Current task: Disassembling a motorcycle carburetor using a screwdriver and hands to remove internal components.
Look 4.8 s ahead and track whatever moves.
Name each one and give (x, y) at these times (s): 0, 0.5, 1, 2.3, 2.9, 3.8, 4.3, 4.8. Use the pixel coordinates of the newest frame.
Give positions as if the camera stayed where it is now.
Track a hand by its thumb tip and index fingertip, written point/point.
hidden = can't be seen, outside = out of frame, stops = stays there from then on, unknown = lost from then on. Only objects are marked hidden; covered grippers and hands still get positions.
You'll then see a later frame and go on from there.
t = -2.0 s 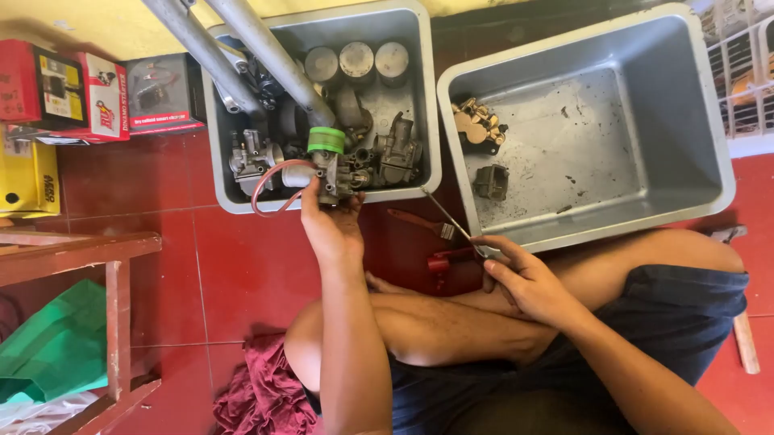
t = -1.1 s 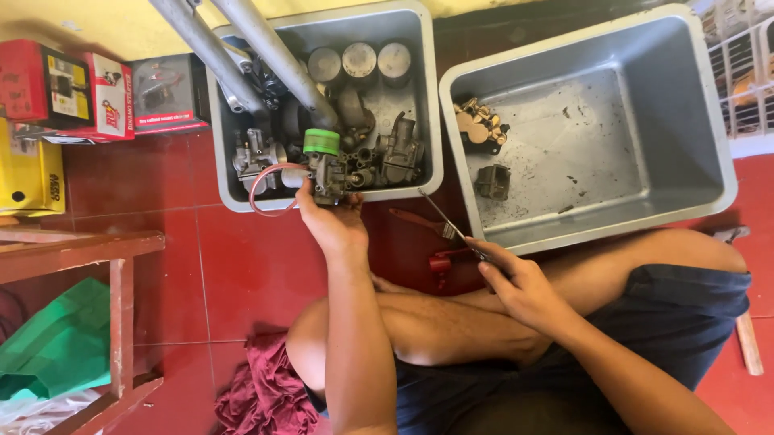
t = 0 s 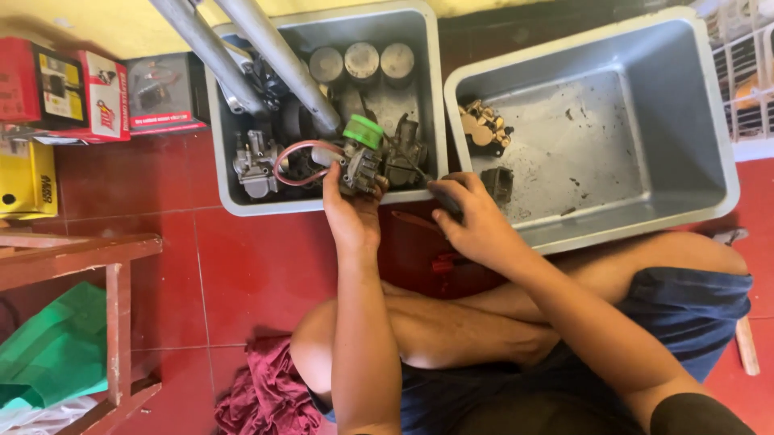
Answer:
carburetor with green intake collar and red hose: (357, 158) (351, 160) (470, 169) (724, 270) outside outside (708, 203) (419, 239)
long black-handled screwdriver: (438, 193) (401, 136) stops
screwdriver with red shaft sleeve: hidden hidden hidden outside hidden hidden outside (501, 341)
left hand: (332, 158)/(346, 167) (313, 154)/(338, 159) (464, 170)/(441, 153) (725, 256)/(700, 213) outside outside (675, 196)/(707, 191) (390, 235)/(435, 214)
right hand: (434, 215)/(430, 184) (446, 203)/(450, 172) (528, 147)/(484, 148) outside/(753, 260) outside (706, 317)/(715, 312) outside/(772, 320) (517, 372)/(496, 350)

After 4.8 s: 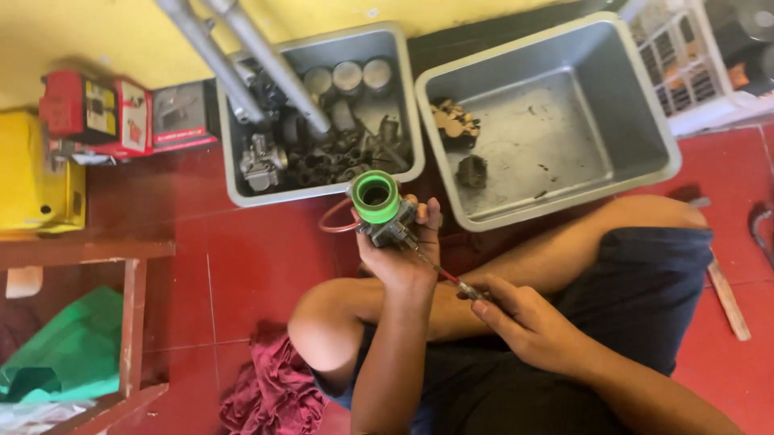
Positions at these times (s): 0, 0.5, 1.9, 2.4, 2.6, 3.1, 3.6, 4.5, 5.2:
carburetor with green intake collar and red hose: (382, 213) (357, 224) (369, 210) (374, 210) (374, 209) (372, 208) (377, 214) (309, 210) (363, 204)
screwdriver with red shaft sleeve: (462, 286) (434, 281) (446, 272) (447, 270) (441, 266) (446, 270) (445, 271) (433, 229) hidden
left hand: (358, 213)/(391, 190) (348, 224)/(365, 193) (327, 211)/(360, 201) (338, 218)/(369, 191) (338, 218)/(368, 190) (335, 215)/(369, 204) (336, 217)/(370, 202) (285, 225)/(310, 214) (343, 208)/(362, 213)
right hand: (479, 308)/(461, 297) (449, 294)/(435, 299) (458, 272)/(433, 258) (450, 282)/(429, 253) (449, 285)/(432, 250) (451, 275)/(430, 259) (439, 283)/(429, 257) (429, 254)/(429, 223) (407, 252)/(406, 224)

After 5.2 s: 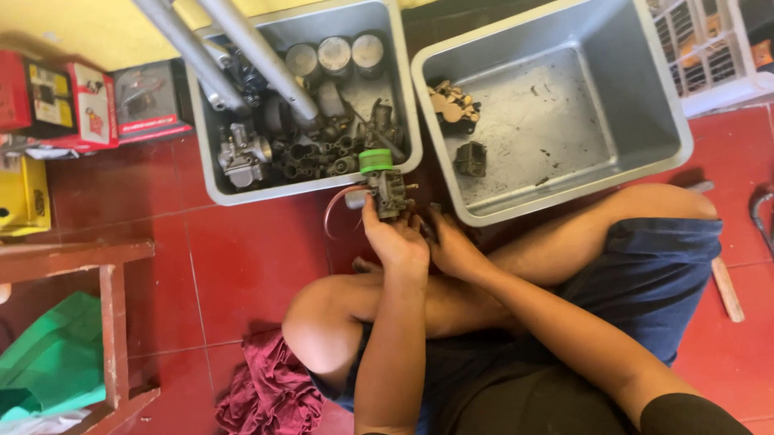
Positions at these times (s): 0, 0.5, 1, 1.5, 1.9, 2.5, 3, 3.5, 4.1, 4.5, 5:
carburetor with green intake collar and red hose: (382, 185) (406, 185) outside outside outside outside (717, 228) (558, 207) (389, 224) (401, 223) (379, 225)
small thin screwdriver: hidden hidden hidden hidden hidden (768, 322) (768, 290) (644, 277) (467, 290) (435, 263) (427, 261)
left hand: (362, 189)/(379, 194) (385, 198)/(396, 188) (767, 234)/outside outside outside (763, 230)/outside (692, 205)/(746, 218) (531, 205)/(584, 203) (359, 228)/(389, 222) (375, 231)/(402, 226) (355, 236)/(382, 221)
right hand: (426, 240)/(425, 209) (473, 233)/(463, 207) outside (755, 331)/(759, 322) (682, 304)/(692, 302) (762, 314)/(772, 313) (763, 293)/(773, 295) (652, 297)/(639, 274) (466, 308)/(461, 285) (435, 274)/(431, 257) (435, 267)/(422, 260)

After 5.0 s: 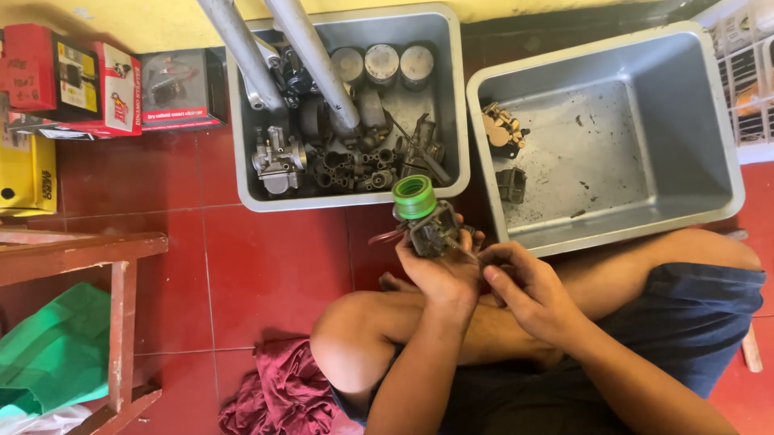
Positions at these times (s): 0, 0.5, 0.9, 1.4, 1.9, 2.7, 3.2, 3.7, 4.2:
carburetor with green intake collar and red hose: (426, 219) (332, 207) (329, 203) (331, 191) (382, 223) (450, 237) (440, 233) (446, 226) (439, 227)
small thin screwdriver: (483, 263) (446, 218) (414, 205) (418, 232) hidden hidden hidden hidden hidden
orange-handled paintbrush: (430, 209) (430, 209) (430, 209) (430, 209) (430, 209) (560, 268) (554, 275) (520, 255) (540, 248)
left hand: (399, 228)/(429, 215) (316, 223)/(335, 202) (310, 219)/(330, 201) (312, 207)/(323, 202) (348, 214)/(372, 187) (420, 237)/(437, 228) (415, 229)/(437, 223) (425, 227)/(449, 222) (413, 228)/(440, 222)
right hand: (491, 270)/(477, 261) (447, 235)/(442, 210) (418, 224)/(417, 203) (419, 245)/(420, 230) (445, 231)/(443, 220) (527, 284)/(547, 269) (517, 284)/(532, 270) (489, 270)/(500, 256) (511, 272)/(518, 263)

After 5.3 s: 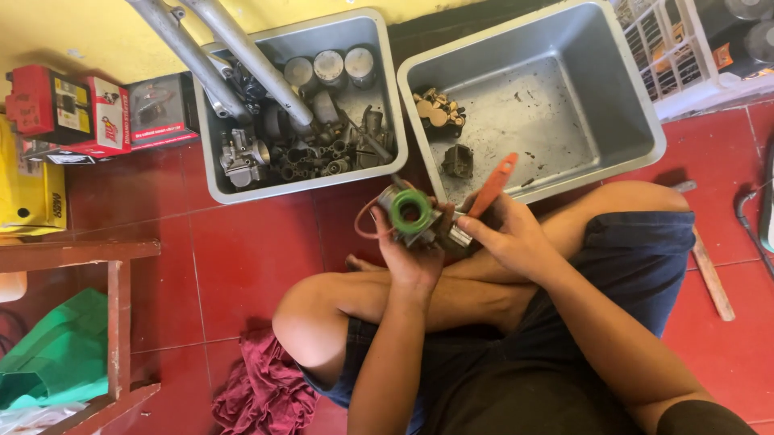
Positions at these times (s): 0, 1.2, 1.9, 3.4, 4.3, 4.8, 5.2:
carburetor with green intake collar and red hose: (411, 214) (430, 218) (408, 212) (399, 216) (410, 210) stops
orange-handled paintbrush: (481, 203) (491, 186) (501, 192) (503, 201) (484, 212) (503, 197) (496, 207)
left hand: (365, 205)/(406, 197) (407, 214)/(407, 196) (362, 219)/(398, 188) (358, 229)/(401, 186) (369, 226)/(405, 187) (366, 219)/(412, 178) (367, 222)/(417, 189)
right hand: (460, 226)/(467, 217) (467, 208)/(460, 195) (477, 201)/(464, 196) (476, 212)/(480, 213) (455, 217)/(465, 219) (474, 200)/(477, 201) (461, 208)/(470, 207)

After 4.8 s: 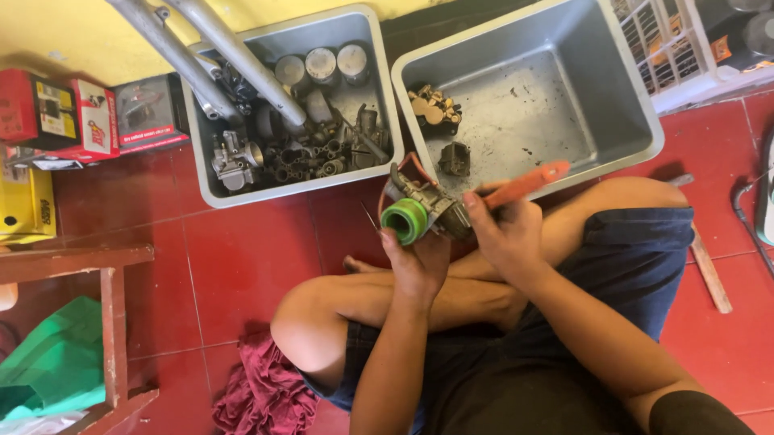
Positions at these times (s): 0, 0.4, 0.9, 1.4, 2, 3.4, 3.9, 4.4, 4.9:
orange-handled paintbrush: (499, 197) (493, 206) (502, 186) (470, 224) (469, 242) (461, 213) (463, 212) (485, 211) (467, 228)
left hand: (360, 221)/(407, 178) (361, 223)/(412, 188) (412, 231)/(417, 198) (384, 207)/(405, 201) (382, 203)/(407, 189) (410, 206)/(377, 188) (397, 206)/(391, 196) (392, 210)/(410, 204) (394, 213)/(390, 207)
right hand: (470, 200)/(473, 201) (457, 209)/(466, 207) (476, 191)/(470, 200) (443, 244)/(452, 224) (442, 240)/(447, 222) (440, 226)/(454, 225) (456, 224)/(471, 229) (464, 226)/(473, 228) (450, 226)/(452, 221)

